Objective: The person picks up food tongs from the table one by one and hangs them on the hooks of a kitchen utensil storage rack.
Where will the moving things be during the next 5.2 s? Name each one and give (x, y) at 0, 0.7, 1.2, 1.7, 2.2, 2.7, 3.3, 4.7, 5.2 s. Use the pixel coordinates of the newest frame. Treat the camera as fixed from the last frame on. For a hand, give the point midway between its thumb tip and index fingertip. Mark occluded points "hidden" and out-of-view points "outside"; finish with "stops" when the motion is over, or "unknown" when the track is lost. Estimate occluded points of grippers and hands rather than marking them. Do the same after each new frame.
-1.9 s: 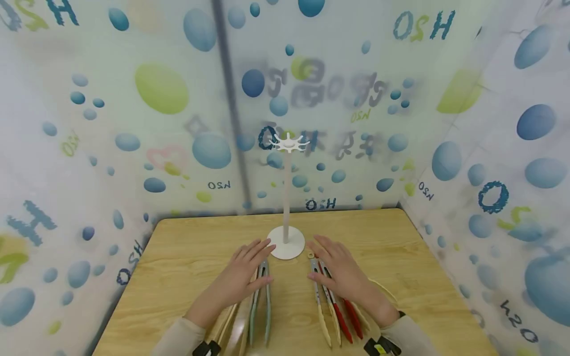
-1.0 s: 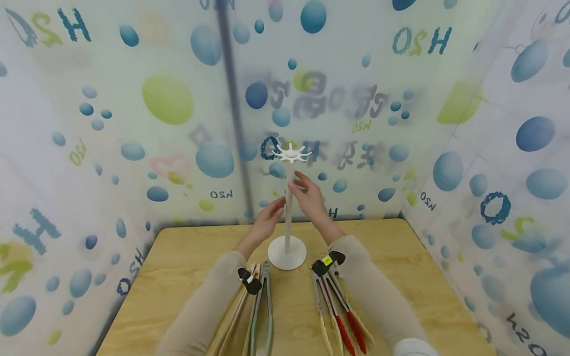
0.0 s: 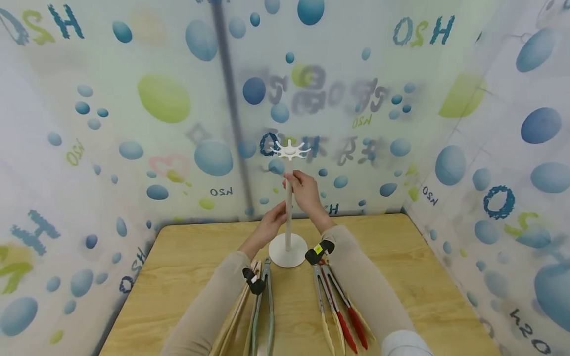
white utensil rack with hooks: (289, 207) (293, 211) (295, 215) (295, 221) (297, 227) stops
beige plastic tongs: (232, 315) (232, 315) (232, 315) (232, 315) (232, 315) (232, 315) (232, 315) (234, 298) (233, 285)
left hand: (283, 206) (287, 211) (288, 215) (288, 221) (290, 229) (282, 226) (250, 245) (233, 280) (231, 263)
right hand: (280, 174) (283, 180) (284, 182) (285, 188) (286, 195) (299, 182) (289, 173) stops

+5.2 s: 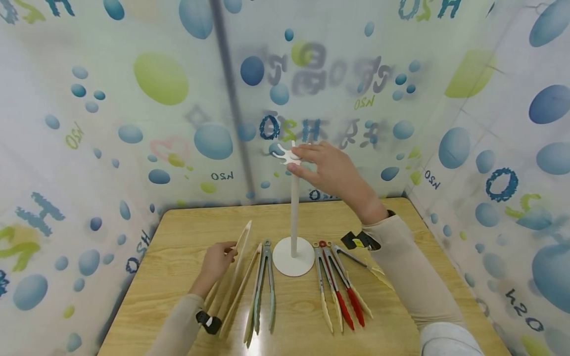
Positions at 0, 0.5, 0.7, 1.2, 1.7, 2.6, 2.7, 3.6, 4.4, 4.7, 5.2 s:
beige plastic tongs: (229, 267) (232, 226) (234, 212) (252, 191) (261, 193) (267, 199) (267, 199) (277, 199) (282, 197) stops
left hand: (232, 247) (230, 211) (232, 197) (249, 178) (255, 180) (261, 184) (262, 184) (270, 187) (274, 188) stops

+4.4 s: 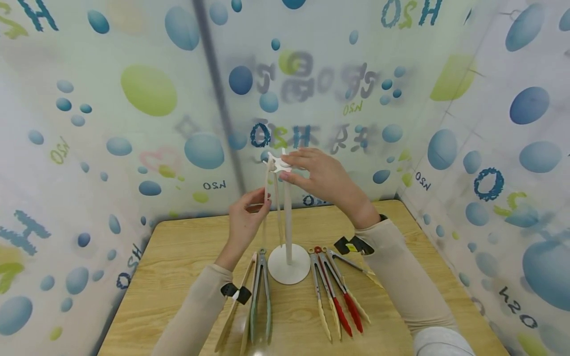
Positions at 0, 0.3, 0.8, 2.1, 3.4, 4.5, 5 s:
left hand: (265, 195) (265, 196) (265, 197) (246, 240) (238, 275) (244, 279) (240, 267)

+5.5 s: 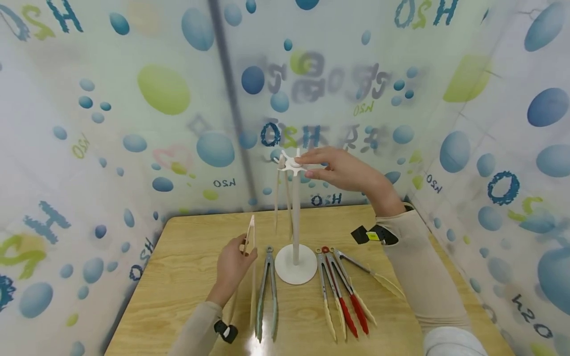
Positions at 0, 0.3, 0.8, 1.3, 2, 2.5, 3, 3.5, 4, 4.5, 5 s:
pinkish beige plastic tongs: (246, 272) (248, 257) (251, 227) (261, 212) (269, 206) (270, 206) (272, 208) (275, 208) (279, 208) stops
left hand: (247, 242) (248, 229) (251, 205) (259, 195) (265, 190) (267, 191) (270, 192) (272, 191) (275, 190) (274, 190) (272, 194)

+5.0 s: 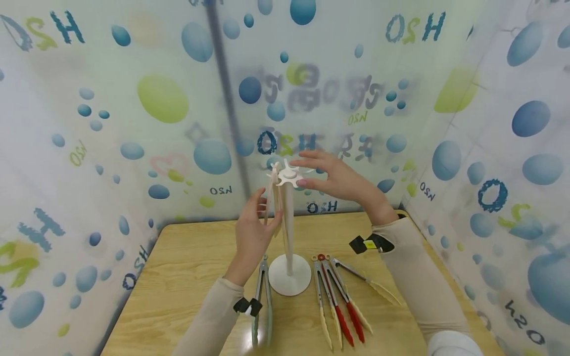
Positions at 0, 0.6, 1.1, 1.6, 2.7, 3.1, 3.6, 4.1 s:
left hand: (268, 200) (248, 233) (258, 268) (262, 286) stops

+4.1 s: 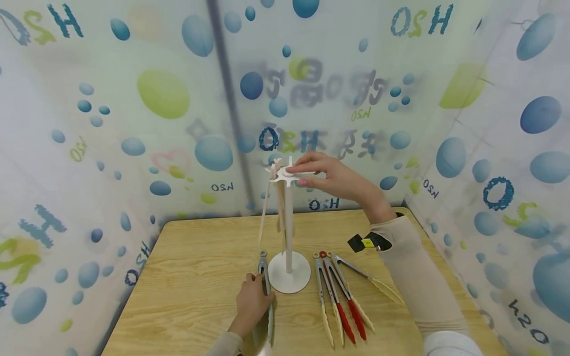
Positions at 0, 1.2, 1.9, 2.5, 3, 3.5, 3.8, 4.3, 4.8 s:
steel tongs with green tips: (265, 298) (245, 276) (240, 262) (243, 244) (243, 237) (242, 226) (242, 222) (245, 220) (247, 217)
left hand: (263, 286) (242, 264) (239, 252) (241, 236) (241, 230) (240, 223) (240, 220) stops

